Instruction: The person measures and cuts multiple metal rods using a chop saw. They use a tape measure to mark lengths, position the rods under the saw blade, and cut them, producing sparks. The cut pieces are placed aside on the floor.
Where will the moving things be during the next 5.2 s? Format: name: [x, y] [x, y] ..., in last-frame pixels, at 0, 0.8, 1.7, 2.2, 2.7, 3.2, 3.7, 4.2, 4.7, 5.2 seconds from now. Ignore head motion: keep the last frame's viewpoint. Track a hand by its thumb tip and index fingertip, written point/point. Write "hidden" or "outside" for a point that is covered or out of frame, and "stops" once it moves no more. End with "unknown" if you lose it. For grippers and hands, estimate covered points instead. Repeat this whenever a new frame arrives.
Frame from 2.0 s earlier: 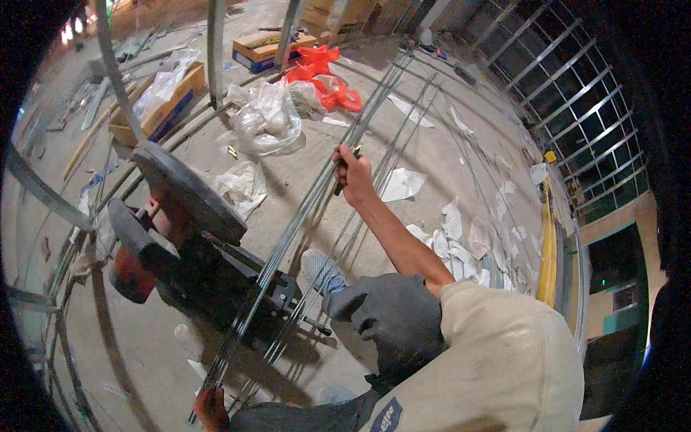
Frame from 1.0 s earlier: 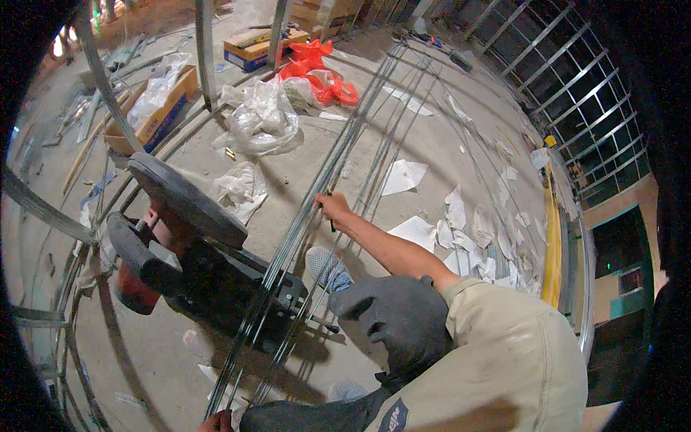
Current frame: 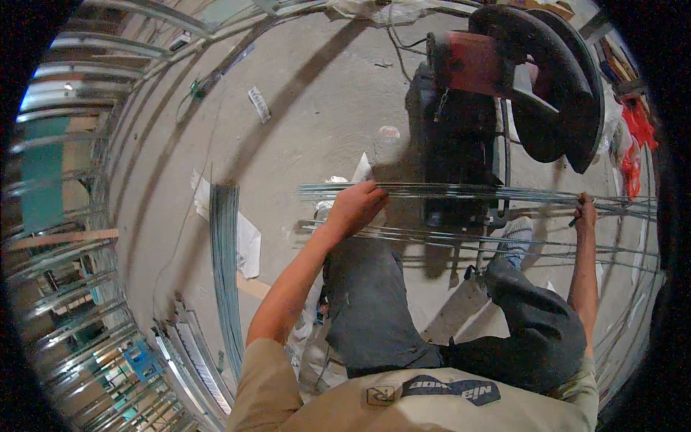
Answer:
bundle of long metal rods: [486, 193] [481, 192] [588, 210] [588, 210] [588, 210] [588, 210] [476, 197] [474, 193] [524, 196] [515, 191]
dark green marker pen: [578, 214] hidden [554, 245] [584, 238] [581, 227] [575, 226] [571, 224] [571, 218] [562, 215] [553, 211]
left hand: [386, 202]/[381, 197] [376, 194]/[378, 183] [356, 211]/[353, 208] [363, 204]/[362, 197] [339, 203]/[340, 201] [347, 207]/[345, 201] [361, 201]/[364, 193] [360, 196]/[364, 187] [339, 197]/[348, 188] [340, 189]/[346, 183]
right hand: [584, 190]/[580, 197] [572, 193]/[567, 197] [553, 227]/[547, 237] [603, 224]/[598, 219] [590, 207]/[582, 209] [564, 205]/[558, 205] [580, 196]/[576, 204] [583, 191]/[580, 201] [577, 195]/[573, 197] [562, 191]/[556, 199]

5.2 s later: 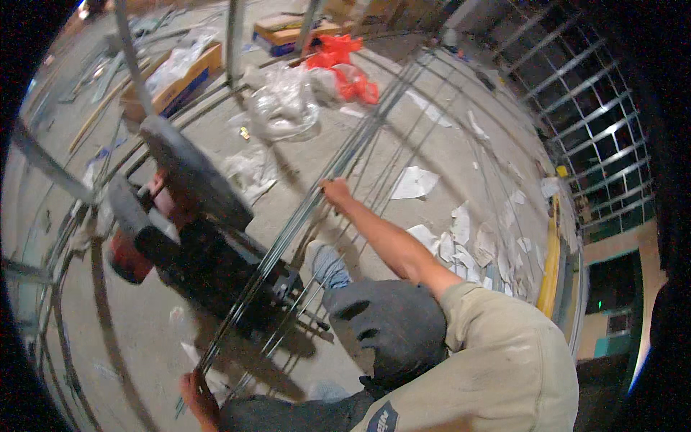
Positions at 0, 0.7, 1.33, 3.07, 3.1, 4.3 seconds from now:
bundle of long metal rods: [289, 231] [268, 269] [280, 253] [283, 250] [283, 249] [292, 237]
dark green marker pen: [333, 199] [352, 192] hidden [352, 181] [354, 179] [374, 196]
left hand: [197, 375]/[194, 368] [208, 371]/[203, 365] [241, 392]/[236, 396] [204, 381]/[199, 378] [204, 379]/[199, 377] [218, 377]/[212, 373]
right hand: [321, 180]/[325, 189] [332, 174]/[334, 180] [358, 222]/[360, 229] [340, 157]/[338, 162] [338, 156]/[337, 162] [357, 182]/[361, 189]

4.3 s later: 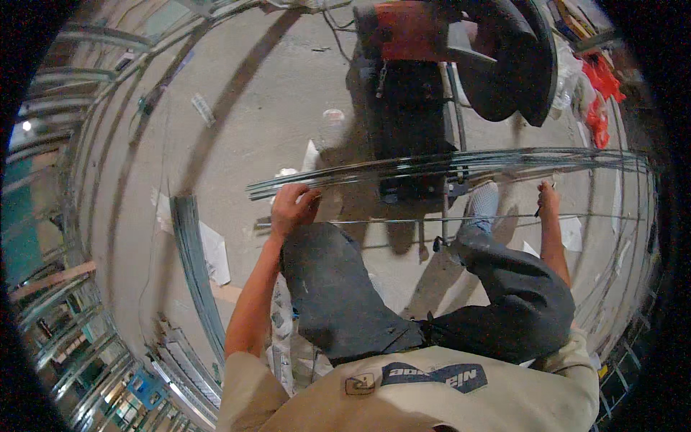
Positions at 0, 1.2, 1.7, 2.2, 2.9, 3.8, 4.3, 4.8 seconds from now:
bundle of long metal rods: [443, 163] [443, 163] [441, 162] [444, 164] [435, 165] [467, 171] [473, 174] [428, 180]
dark green marker pen: [542, 203] [539, 179] [546, 178] [552, 176] [528, 181] [540, 170] [492, 172] hidden
left hand: [316, 198]/[317, 190] [286, 214]/[291, 210] [298, 198]/[293, 194] [314, 190]/[309, 185] [326, 198]/[318, 160] [308, 220]/[301, 205] [208, 231]/[205, 202] [344, 222]/[333, 211]
right hand: [543, 181]/[540, 188] [541, 164]/[529, 170] [545, 153]/[540, 155] [561, 150]/[554, 158] [519, 160]/[518, 166] [532, 169]/[537, 164] [467, 186]/[473, 179] [390, 205]/[389, 194]

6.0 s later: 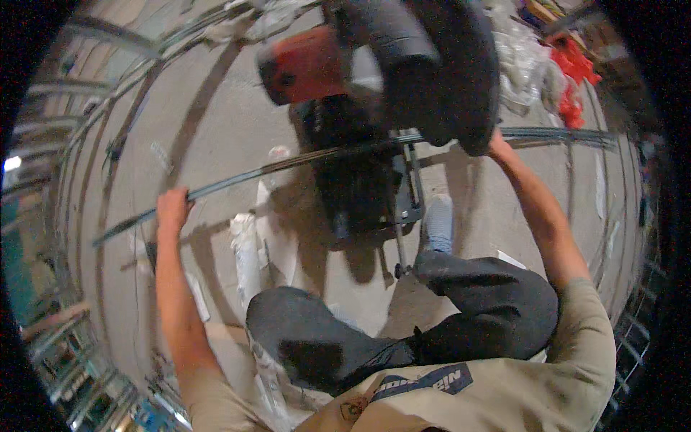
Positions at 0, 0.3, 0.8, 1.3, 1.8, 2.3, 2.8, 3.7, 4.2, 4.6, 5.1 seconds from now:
bundle of long metal rods: [345, 149] [317, 159] [270, 165] stops
dark green marker pen: hidden hidden hidden hidden [534, 204] [530, 201] [406, 243] [393, 232] [394, 240] [400, 228] [399, 227]
blue tape measure: hidden hidden [238, 359] [275, 339] [268, 334] [220, 335] [253, 316] [303, 317] stops
green tape measure: hidden hidden [303, 350] [303, 350] [303, 350] hidden hidden [296, 340] [244, 334] [295, 333] hidden
left hand: [190, 203]/[183, 198] [220, 198]/[216, 190] [358, 390]/[353, 379] [286, 340]/[277, 338] [268, 328]/[270, 319] [225, 322]/[234, 321] [254, 309]/[262, 303] [283, 347]/[289, 338] [232, 340]/[234, 322] [297, 333]/[287, 332] [316, 314]/[298, 316]
right hand: [468, 134]/[469, 129] [481, 139]/[478, 130] [487, 139]/[484, 118] [512, 178]/[516, 179] [534, 186]/[530, 197] [542, 198]/[525, 186] [382, 242]/[383, 229] [375, 238]/[376, 226] [375, 242]/[368, 232] [392, 237]/[376, 225] [386, 234]/[379, 222]

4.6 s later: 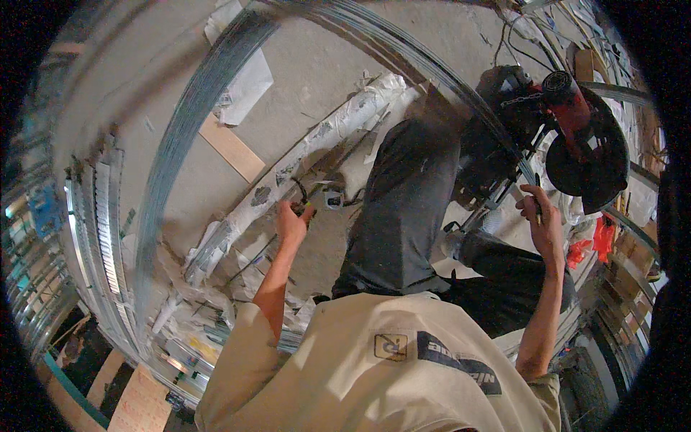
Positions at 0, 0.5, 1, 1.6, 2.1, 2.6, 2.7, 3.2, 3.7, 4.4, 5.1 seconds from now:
dark green marker pen: [538, 203] [536, 202] [534, 188] [499, 158] [500, 175] [493, 174] [506, 173] [477, 164] hidden hidden [527, 180]
blue tape measure: [334, 199] [331, 197] [325, 172] [415, 123] [501, 149] [506, 201] [517, 215] [484, 201] [545, 226] [538, 237] [533, 214]
green tape measure: [301, 208] hidden hidden hidden hidden hidden [324, 218] stops
left hand: [310, 210]/[294, 202] [339, 207]/[318, 195] [316, 169]/[324, 159] [378, 101]/[408, 90] [455, 145]/[449, 125] [395, 144]/[394, 154] [361, 129]/[367, 143] [356, 145]/[348, 147] [202, 62]/[207, 63] [343, 52]/[362, 62] [446, 111]/[442, 116]
right hand: [528, 203]/[524, 190] [527, 199]/[523, 189] [526, 190]/[521, 178] [475, 164]/[479, 142] [488, 160]/[479, 143] [482, 208]/[479, 192] [494, 210]/[488, 203] [449, 196]/[452, 185] [517, 216]/[514, 214] [514, 215]/[508, 226] [516, 225]/[505, 207]

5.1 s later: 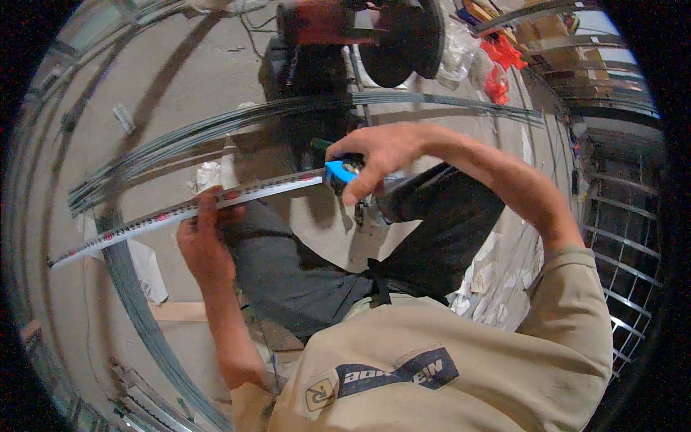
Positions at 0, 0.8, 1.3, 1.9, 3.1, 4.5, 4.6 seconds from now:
dark green marker pen: [324, 146] [293, 131] [293, 141] [293, 151] [297, 155] [307, 143] [303, 153]
blue tape measure: [345, 178] [303, 183] [307, 173] [306, 186] [336, 163] [311, 202] [310, 203]
green tape measure: [266, 304] [266, 304] [267, 301] [215, 294] [201, 307] [250, 300] hidden
left hand: [205, 199]/[217, 194] [232, 288]/[230, 291] [262, 301]/[261, 298] [197, 299]/[208, 268] [201, 296]/[198, 286] [255, 294]/[246, 289] [274, 293]/[265, 287]
right hand: [345, 202]/[340, 182] [302, 217]/[305, 165] [306, 201]/[309, 153] [305, 210]/[305, 177] [347, 151]/[321, 160] [312, 235]/[305, 181] [310, 236]/[307, 188]

